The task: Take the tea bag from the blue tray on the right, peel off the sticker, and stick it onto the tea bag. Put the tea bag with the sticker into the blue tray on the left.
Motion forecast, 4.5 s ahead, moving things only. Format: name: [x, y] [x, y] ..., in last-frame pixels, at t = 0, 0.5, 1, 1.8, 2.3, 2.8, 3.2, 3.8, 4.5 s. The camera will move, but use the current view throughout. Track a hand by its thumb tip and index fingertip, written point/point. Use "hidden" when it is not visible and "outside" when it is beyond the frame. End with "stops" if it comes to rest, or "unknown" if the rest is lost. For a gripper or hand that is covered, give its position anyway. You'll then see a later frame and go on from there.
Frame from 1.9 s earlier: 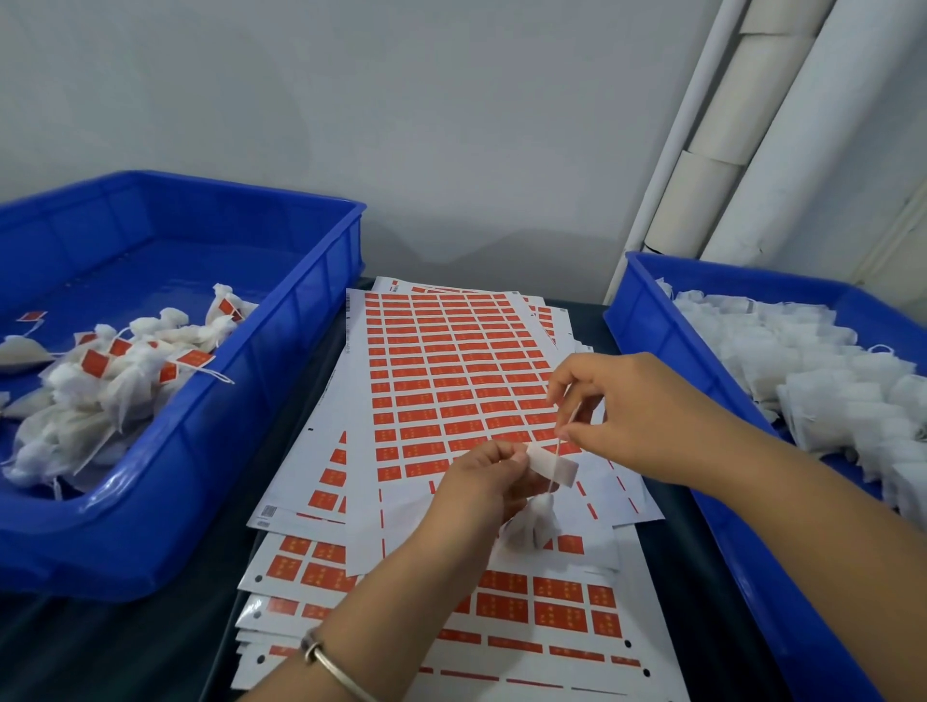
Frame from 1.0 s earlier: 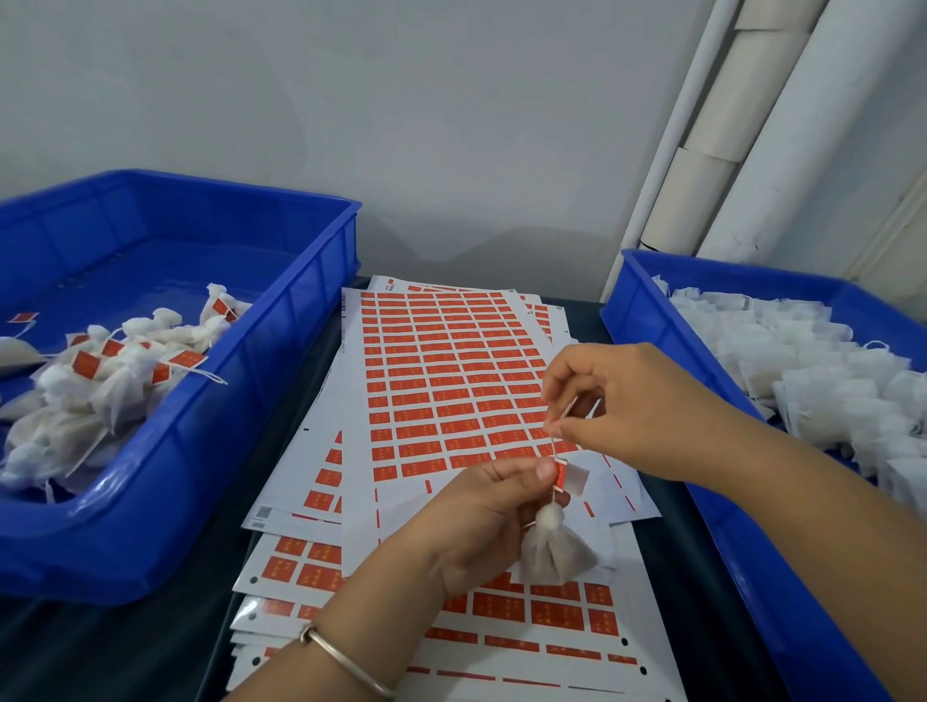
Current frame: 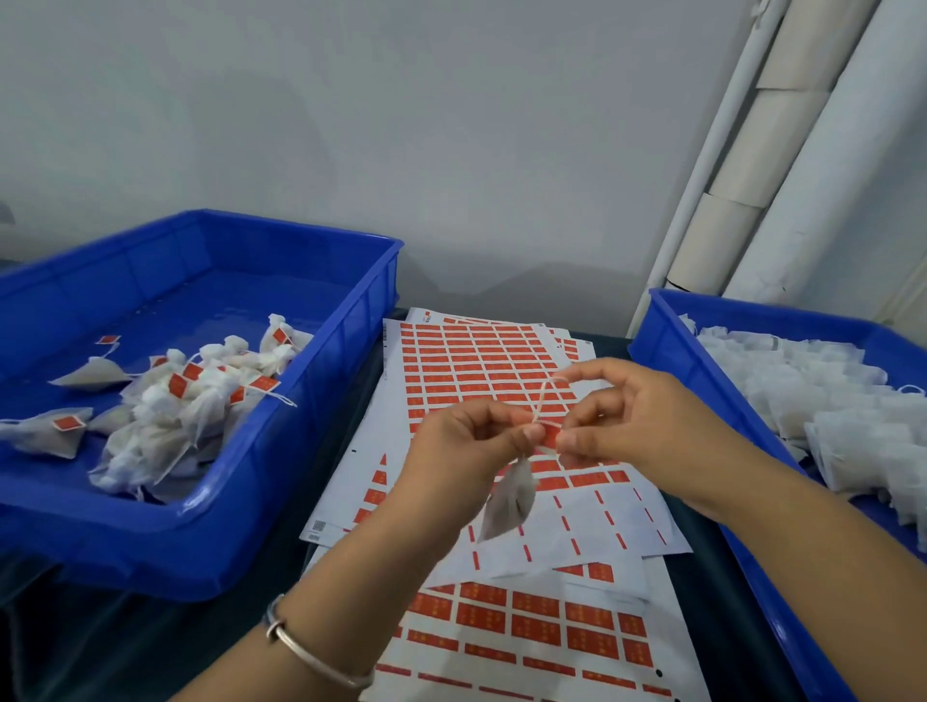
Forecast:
white drawstring tea bag: [508, 499] [230, 325] hidden hidden hidden hidden hidden hidden hidden
white drawstring tea bag: hidden hidden [850, 462] [839, 476] [841, 458] [616, 468] [535, 570] [529, 567] [509, 576]
small red sticker: [549, 434] [261, 249] hidden hidden hidden hidden hidden hidden hidden
left hand: [540, 421]/[546, 433] [261, 242]/[252, 258] [382, 325]/[380, 338] [533, 473]/[585, 495] [542, 469]/[580, 453] [647, 492]/[613, 411] [540, 522]/[558, 521] [550, 509]/[553, 498] [547, 522]/[553, 518]
right hand: [543, 433]/[549, 376] [537, 396]/[530, 355] [841, 435]/[823, 420] [795, 448]/[798, 440] [835, 385]/[840, 388] [617, 423]/[629, 423] [535, 534]/[522, 523] [545, 485]/[543, 515] [567, 438]/[551, 463]

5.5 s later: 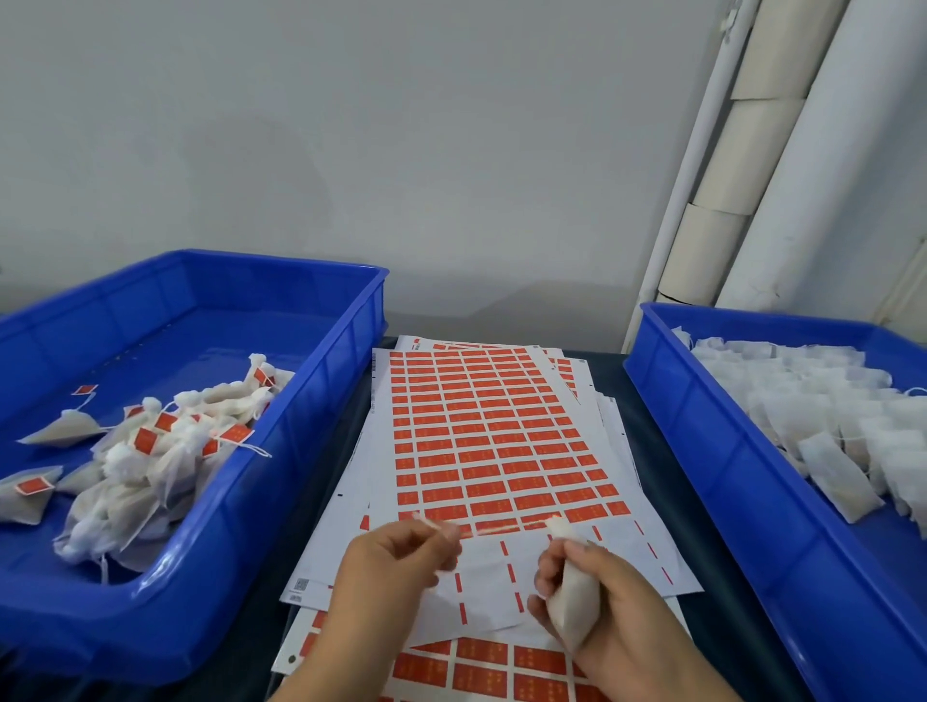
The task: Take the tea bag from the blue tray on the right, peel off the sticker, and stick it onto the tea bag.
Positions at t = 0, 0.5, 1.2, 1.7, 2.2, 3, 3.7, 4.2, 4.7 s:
white drawstring tea bag: [574, 596] [523, 621] [521, 603] [530, 603] [543, 590] [549, 629] [615, 604] [697, 594] [685, 591]
left hand: [465, 529]/[466, 550] [547, 570]/[544, 578] [494, 520]/[497, 537] [499, 520]/[505, 542] [532, 553]/[503, 497] [522, 585]/[525, 587] [576, 501]/[579, 485] [618, 532]/[570, 465] [592, 526]/[570, 481]
right hand: [551, 559]/[540, 556] [491, 621]/[475, 588] [476, 586]/[499, 556] [483, 583]/[497, 562] [527, 553]/[531, 556] [519, 594]/[509, 602] [596, 536]/[582, 570] [642, 502]/[642, 519] [613, 510]/[626, 501]

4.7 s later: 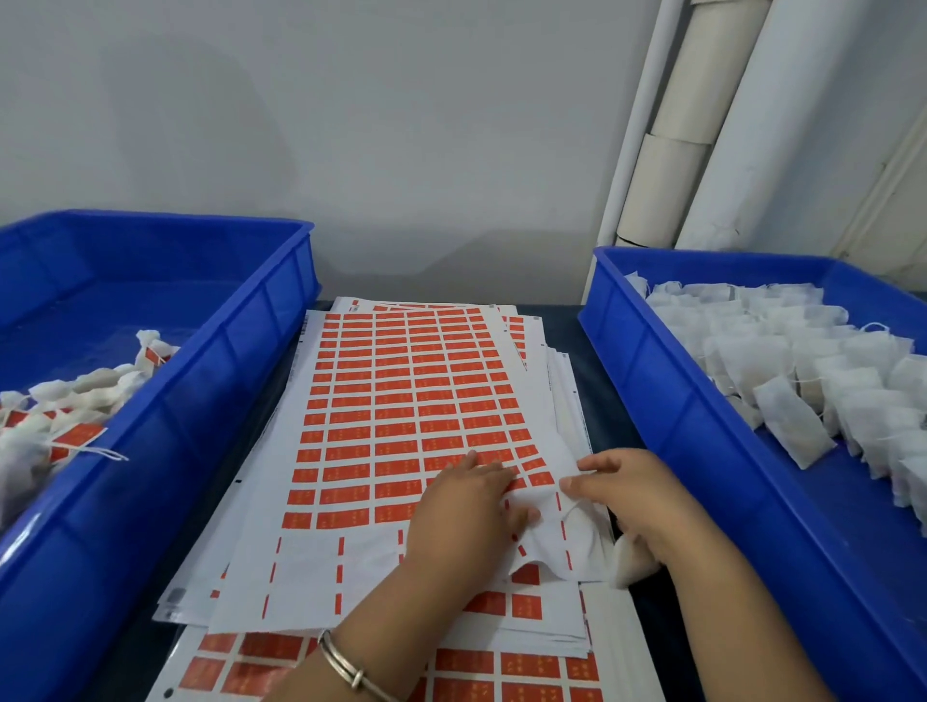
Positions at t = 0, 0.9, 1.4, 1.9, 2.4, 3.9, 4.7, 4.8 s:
white drawstring tea bag: [632, 559] [620, 563] [612, 556] [627, 521] [482, 549] [485, 525] stops
small red sticker: [542, 479] [528, 479] [490, 467] [455, 446] [462, 454] [484, 448] [495, 456] [494, 458]
left hand: [535, 496]/[513, 449] [540, 482]/[541, 465] [511, 453]/[513, 451] [433, 430]/[450, 435] [457, 450]/[471, 455] [481, 445]/[489, 456] [471, 454]/[481, 453] [473, 457]/[484, 453]
right hand: [557, 477]/[571, 467] [542, 480]/[531, 479] [539, 483]/[527, 473] [603, 443]/[578, 438] [495, 491]/[481, 452] [488, 431]/[500, 386] [502, 422]/[512, 384] [502, 419]/[516, 383]

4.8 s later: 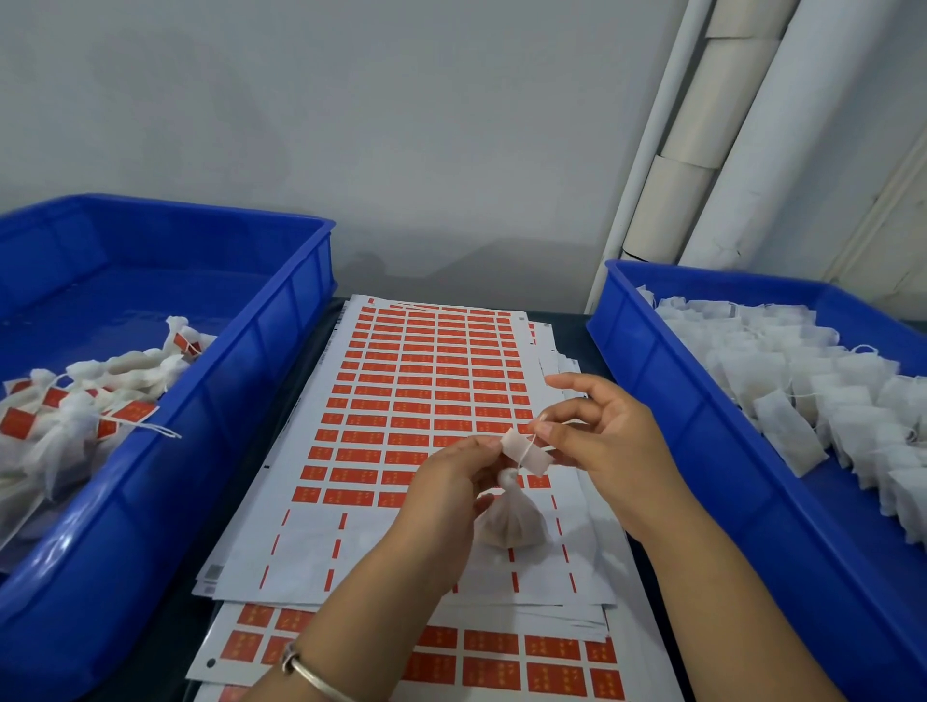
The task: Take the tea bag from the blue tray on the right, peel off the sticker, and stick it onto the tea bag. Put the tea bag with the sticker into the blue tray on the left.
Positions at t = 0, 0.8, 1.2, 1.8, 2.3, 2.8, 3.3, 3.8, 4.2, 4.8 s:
white drawstring tea bag: [510, 515] [513, 520] [506, 516] [415, 372] [281, 361] [171, 351] stops
white drawstring tea bag: [788, 431] [788, 431] [788, 431] [788, 431] [788, 431] [788, 431] [791, 426] [657, 436] [510, 562] [490, 553]
small red sticker: [526, 452] [541, 469] [529, 455] [392, 284] [271, 308] [179, 327] stops
left hand: [500, 451]/[511, 448] [535, 459]/[548, 459] [523, 446]/[538, 457] [364, 277]/[373, 275] [213, 323]/[185, 340] [396, 393]/[370, 355] [524, 499]/[516, 466] [669, 514]/[629, 433] [519, 526]/[533, 547] [521, 453]/[538, 474]
right hand: [531, 416]/[548, 382] [528, 422]/[539, 378] [516, 455]/[529, 390] [510, 424]/[530, 367] [632, 444]/[622, 420] [838, 428]/[810, 409] [777, 427]/[781, 436] [638, 408]/[636, 414] [508, 466]/[482, 504] [490, 448]/[472, 446]

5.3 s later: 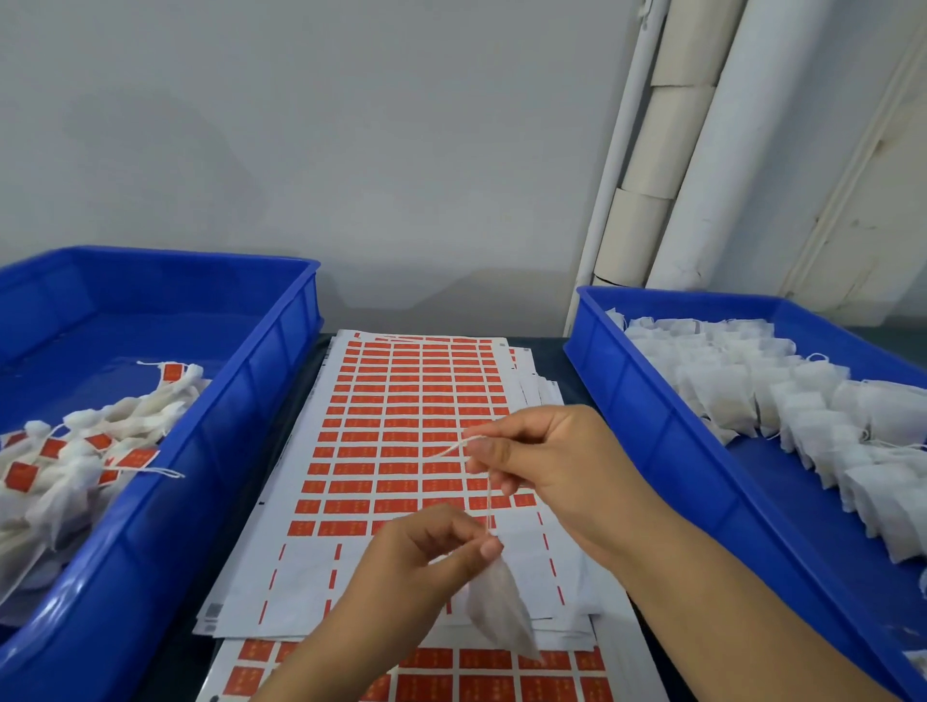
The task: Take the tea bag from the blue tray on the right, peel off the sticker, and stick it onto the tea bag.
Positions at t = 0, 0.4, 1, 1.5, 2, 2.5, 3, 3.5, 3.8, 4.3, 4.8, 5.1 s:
white drawstring tea bag: [500, 605] [484, 602] [500, 570] [496, 557] [472, 578] [465, 567] [477, 563] [498, 580] [491, 588] [490, 601] [495, 608] [511, 626]
left hand: [502, 537]/[502, 559] [475, 523]/[490, 539] [403, 479]/[418, 491] [471, 586]/[478, 578] [452, 517]/[452, 533] [429, 498]/[444, 518] [456, 537]/[446, 507] [466, 555]/[484, 535] [477, 543]/[469, 545] [455, 542]/[442, 545] [435, 510]/[446, 491] [426, 483]/[435, 462]
right hand: [464, 441]/[465, 441] [461, 482]/[459, 452] [471, 523]/[469, 533] [467, 522]/[447, 522] [427, 563]/[420, 540] [419, 560]/[426, 522] [452, 523]/[458, 517] [468, 537]/[455, 540] [463, 531]/[455, 549] [461, 544]/[455, 576] [463, 565]/[461, 570] [467, 608]/[459, 570]

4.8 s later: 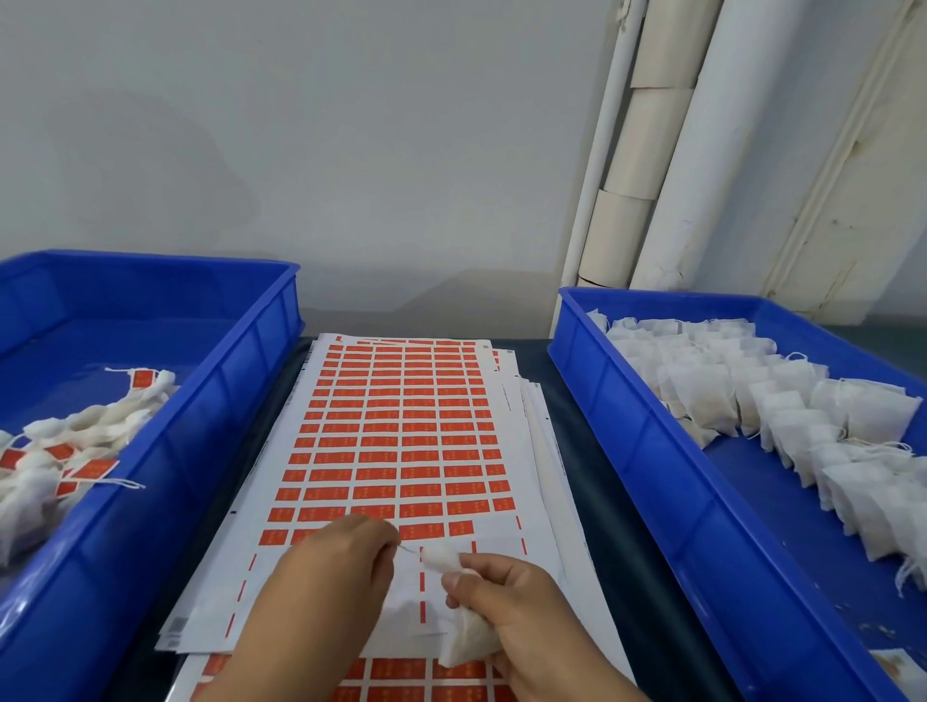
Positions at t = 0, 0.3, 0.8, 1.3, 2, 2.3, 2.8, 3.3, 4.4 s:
white drawstring tea bag: [463, 617] [478, 636] [475, 632] [549, 581] [545, 573] [548, 570] [570, 569] [576, 598] [569, 580]
sheet of red stickers: [391, 459] [391, 459] [391, 459] [391, 459] [391, 459] [391, 459] [391, 459] [418, 459] [416, 459]
left hand: [407, 517]/[420, 497] [396, 490]/[407, 467] [413, 495]/[426, 476] [493, 534]/[465, 490] [475, 517]/[470, 509] [469, 520]/[467, 513] [484, 538]/[451, 486] [488, 534]/[457, 475] [469, 509]/[468, 493]
right hand: [436, 572]/[432, 578] [438, 617]/[430, 578] [477, 525]/[451, 543] [485, 517]/[478, 498] [479, 526]/[470, 510] [485, 499]/[478, 500] [521, 483]/[538, 491] [484, 533]/[485, 511] [493, 506]/[491, 481]

